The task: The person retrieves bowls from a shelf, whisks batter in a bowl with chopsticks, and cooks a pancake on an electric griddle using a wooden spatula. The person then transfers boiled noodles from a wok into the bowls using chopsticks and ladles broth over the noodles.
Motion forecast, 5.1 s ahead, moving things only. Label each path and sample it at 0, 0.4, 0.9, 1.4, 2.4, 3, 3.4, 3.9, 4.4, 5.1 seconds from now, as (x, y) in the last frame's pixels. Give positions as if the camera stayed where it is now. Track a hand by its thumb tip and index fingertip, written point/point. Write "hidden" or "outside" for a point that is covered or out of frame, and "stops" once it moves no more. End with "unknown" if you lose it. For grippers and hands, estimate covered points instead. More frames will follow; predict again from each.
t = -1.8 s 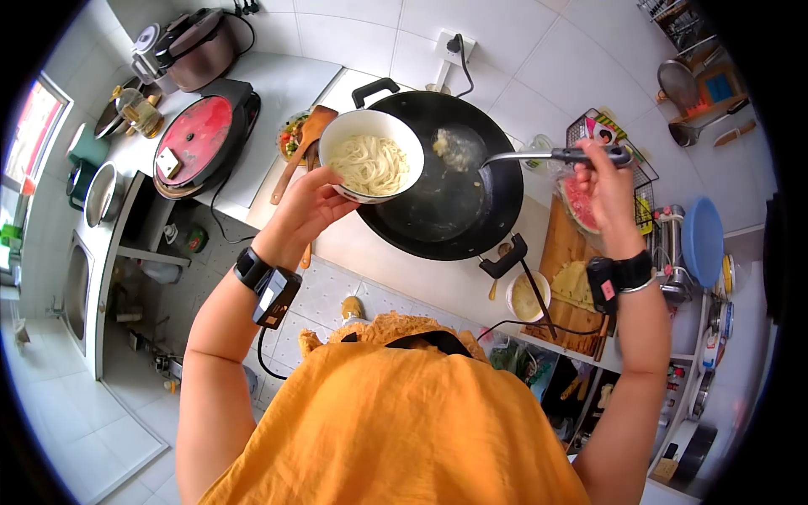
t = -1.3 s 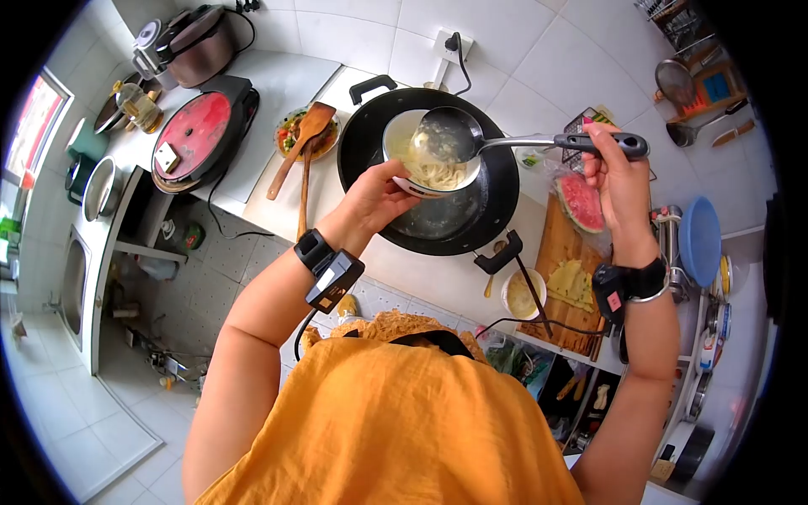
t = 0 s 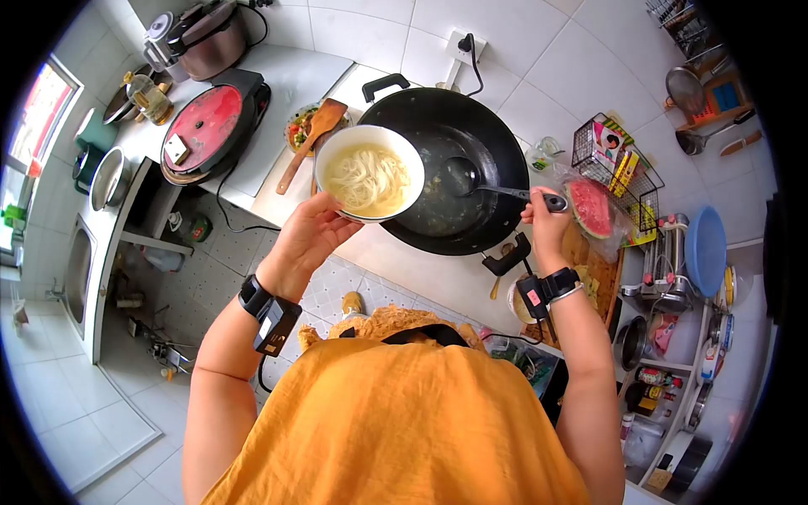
white bowl of noodles: (369, 173) (383, 175) (425, 169) (427, 175) (361, 190) (376, 185) (406, 174) (409, 179) (394, 194) (420, 211)
metal ladle with black handle: (499, 189) (516, 169) (523, 153) (521, 195) (478, 192) (514, 157) (504, 154) (504, 190) (515, 187) (466, 240)
left hand: (340, 197)/(353, 189) (356, 194)/(367, 186) (401, 183)/(409, 179) (394, 194)/(405, 189) (332, 214)/(346, 205) (348, 205)/(361, 197) (381, 191)/(392, 187) (375, 202)/(389, 198) (352, 220)/(368, 209) (378, 231)/(395, 220)
right hand: (536, 186)/(535, 188) (582, 162)/(578, 163) (609, 155)/(599, 150) (559, 283)/(573, 266) (515, 189)/(513, 189) (595, 146)/(589, 145) (593, 146)/(585, 142) (536, 302)/(542, 293) (520, 233)/(528, 219) (510, 292)/(507, 274)

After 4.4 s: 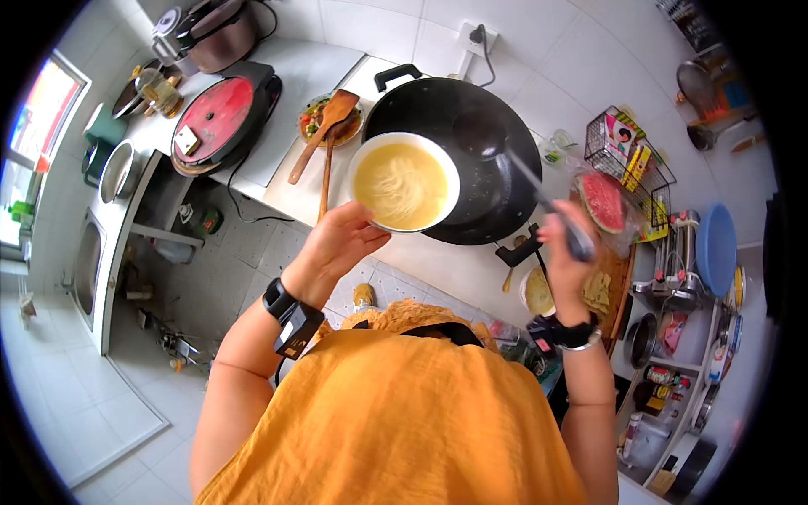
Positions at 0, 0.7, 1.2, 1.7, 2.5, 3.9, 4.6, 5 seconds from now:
white bowl of noodles: (403, 182) (429, 198) (538, 240) (565, 310) (561, 309) (559, 305) (559, 306) (555, 292)
metal ladle with black handle: (524, 173) (473, 227) stops
pair of dark chopsticks: (544, 269) (544, 269) (548, 290) (605, 340) (613, 358) (605, 347) (616, 345) (632, 303)
left hand: (361, 208)/(377, 198) (387, 218)/(404, 208) (508, 258)/(518, 246) (538, 314)/(548, 308) (540, 312)/(547, 304) (536, 312)/(542, 301) (530, 317)/(539, 305) (523, 309)/(532, 296)
right hand: (530, 219)/(538, 205) (520, 280)/(517, 262) (556, 318)/(562, 312) (628, 372)/(634, 359) (622, 354)/(617, 358) (600, 347)/(600, 345) (628, 348)/(625, 347) (663, 320)/(651, 318)

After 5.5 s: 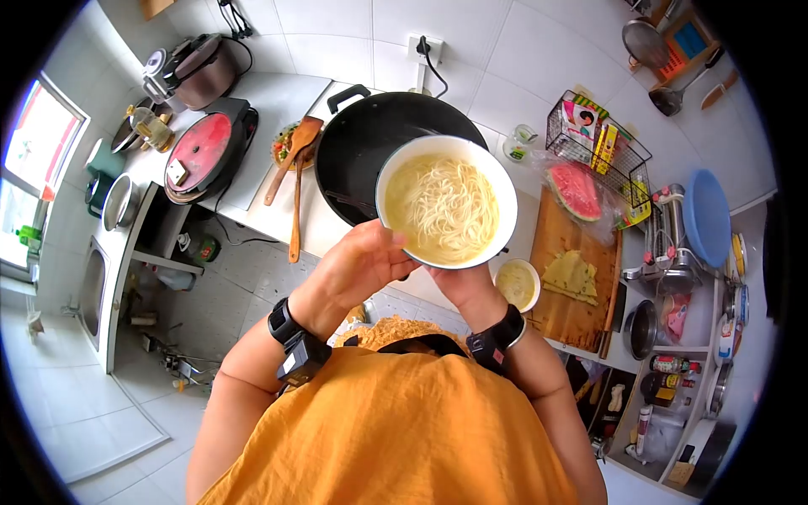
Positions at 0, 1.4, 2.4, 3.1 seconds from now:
white bowl of noodles: (446, 202) (281, 204) (324, 186) (340, 182)
metal ladle with black handle: hidden (431, 171) (431, 129) (402, 159)
pair of dark chopsticks: hidden (314, 246) (297, 214) (282, 200)
left hand: (396, 230)/(418, 220) (251, 234)/(269, 221) (294, 212)/(303, 208) (303, 209)/(320, 198)
right hand: (462, 212)/(444, 201) (450, 166)/(452, 164) (515, 72)/(502, 83) (467, 271)/(457, 237)

